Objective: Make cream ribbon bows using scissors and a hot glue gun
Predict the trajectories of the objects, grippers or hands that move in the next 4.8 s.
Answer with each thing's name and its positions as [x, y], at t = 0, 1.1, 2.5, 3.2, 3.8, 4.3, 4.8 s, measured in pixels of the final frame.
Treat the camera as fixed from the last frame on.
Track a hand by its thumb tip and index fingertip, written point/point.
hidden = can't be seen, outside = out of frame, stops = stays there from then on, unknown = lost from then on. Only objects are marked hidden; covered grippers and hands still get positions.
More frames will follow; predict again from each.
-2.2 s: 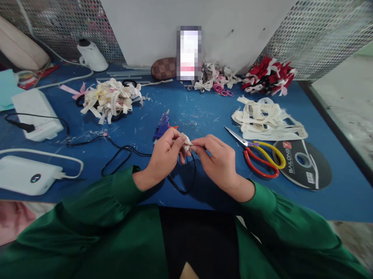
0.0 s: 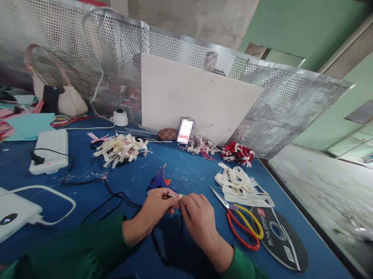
cream ribbon bow: [179, 198] [180, 199] [179, 197] [183, 216] [181, 196] stops
left hand: [179, 202]/[180, 201] [182, 193]/[179, 202] [182, 189]/[181, 198] [186, 220]/[180, 223] [184, 195]/[182, 199] [184, 196]/[180, 196] [181, 193]/[182, 193]

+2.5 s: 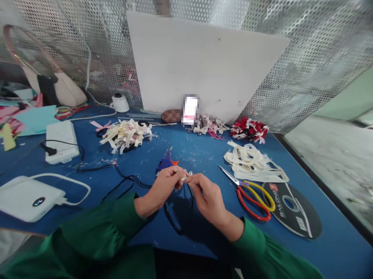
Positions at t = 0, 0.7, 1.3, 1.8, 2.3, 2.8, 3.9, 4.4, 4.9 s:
cream ribbon bow: [186, 177] [191, 194] [188, 176] [190, 175] [188, 177] [188, 177] [189, 177] [197, 176] [197, 173]
left hand: [188, 170]/[188, 178] [194, 198]/[189, 200] [191, 175]/[190, 179] [191, 176]/[187, 176] [188, 174]/[189, 174] [187, 175]/[187, 174] [186, 176]/[188, 167] [188, 184]/[195, 172] [188, 184]/[194, 175]
right hand: [193, 185]/[189, 188] [196, 184]/[191, 190] [189, 178]/[189, 181] [190, 178]/[191, 184] [190, 178]/[189, 181] [191, 181]/[190, 184] [196, 178]/[190, 174] [193, 177]/[192, 179] [198, 174]/[195, 175]

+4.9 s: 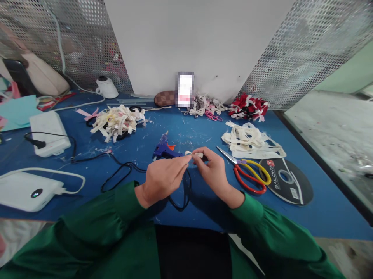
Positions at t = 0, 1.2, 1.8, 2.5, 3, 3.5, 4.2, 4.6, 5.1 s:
cream ribbon bow: [193, 155] [186, 159] [186, 170] [187, 164] [191, 165] [192, 167] [185, 158] [184, 160] [188, 161]
left hand: [184, 166]/[190, 157] [186, 157]/[181, 163] [192, 162]/[184, 172] [188, 155]/[182, 167] [191, 158]/[183, 170] [194, 165]/[182, 172] [189, 159]/[179, 163] [188, 159]/[176, 162] [192, 163]/[182, 165]
right hand: [194, 155]/[191, 157] [190, 161]/[192, 164] [188, 165]/[197, 177] [189, 164]/[197, 169] [186, 167]/[199, 168] [191, 169]/[196, 170] [189, 161]/[193, 160] [186, 170]/[189, 177] [189, 167]/[183, 157]

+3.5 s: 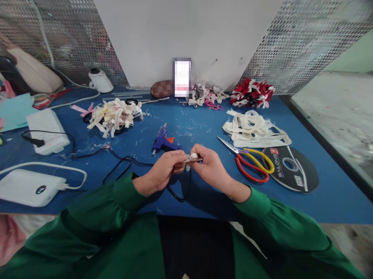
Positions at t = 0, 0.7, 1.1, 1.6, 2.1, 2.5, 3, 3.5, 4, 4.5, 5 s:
cream ribbon bow: [191, 159] [183, 150] [182, 152] [186, 153] [185, 152] [187, 146] [174, 106] [177, 115] [181, 116] [182, 115] [184, 120]
left hand: [192, 156]/[181, 164] [187, 151]/[178, 155] [186, 151]/[175, 154] [190, 154]/[181, 157] [189, 152]/[178, 155] [191, 145]/[180, 148] [180, 104]/[165, 114] [183, 111]/[167, 120] [185, 117]/[169, 123] [189, 110]/[171, 116] [194, 118]/[178, 119]
right hand: [190, 161]/[195, 162] [188, 153]/[192, 151] [185, 162]/[188, 169] [187, 159]/[181, 149] [183, 162]/[182, 158] [188, 147]/[187, 157] [173, 110]/[173, 128] [175, 121]/[179, 141] [177, 128]/[178, 140] [189, 108]/[189, 114] [188, 114]/[194, 125]

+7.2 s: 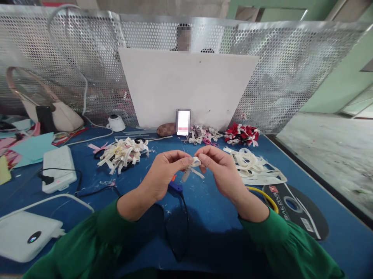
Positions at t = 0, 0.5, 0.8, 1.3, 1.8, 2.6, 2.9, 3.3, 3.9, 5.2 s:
cream ribbon bow: [194, 164] [194, 167] [193, 168] [195, 169] [195, 169] [190, 163] [192, 165] [194, 164] [194, 165] [196, 151]
left hand: [195, 158]/[193, 162] [195, 157]/[194, 162] [194, 159]/[194, 164] [194, 159]/[195, 163] [195, 161]/[195, 163] [188, 154]/[188, 158] [192, 157]/[193, 162] [199, 158]/[198, 161] [200, 161]/[194, 166] [189, 144]/[193, 149]
right hand: [199, 153]/[198, 158] [202, 158]/[197, 162] [201, 161]/[197, 163] [203, 161]/[198, 162] [202, 161]/[198, 162] [202, 160]/[197, 160] [197, 157]/[199, 162] [197, 155]/[200, 162] [195, 157]/[196, 159] [200, 145]/[201, 149]

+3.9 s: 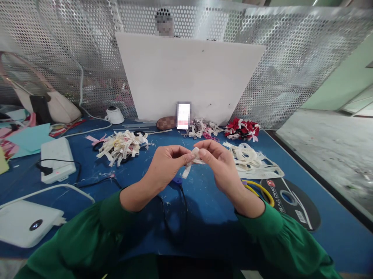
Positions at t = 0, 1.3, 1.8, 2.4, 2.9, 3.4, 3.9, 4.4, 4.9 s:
cream ribbon bow: [194, 157] [197, 143] [200, 146] [196, 148] [195, 149] [196, 149] [199, 150] stops
left hand: [200, 154]/[194, 159] [190, 136]/[194, 141] [196, 143]/[193, 147] [194, 146]/[194, 147] [193, 146]/[193, 148] [192, 147]/[194, 148] [194, 145]/[195, 149] [205, 154]/[197, 150] [207, 156]/[198, 156]
right hand: [196, 150]/[196, 152] [201, 137]/[202, 141] [206, 138]/[205, 141] [201, 146]/[201, 150] [202, 147]/[201, 152] [203, 147]/[201, 152] [206, 144]/[204, 148] [203, 144]/[201, 147] [201, 146]/[200, 149]

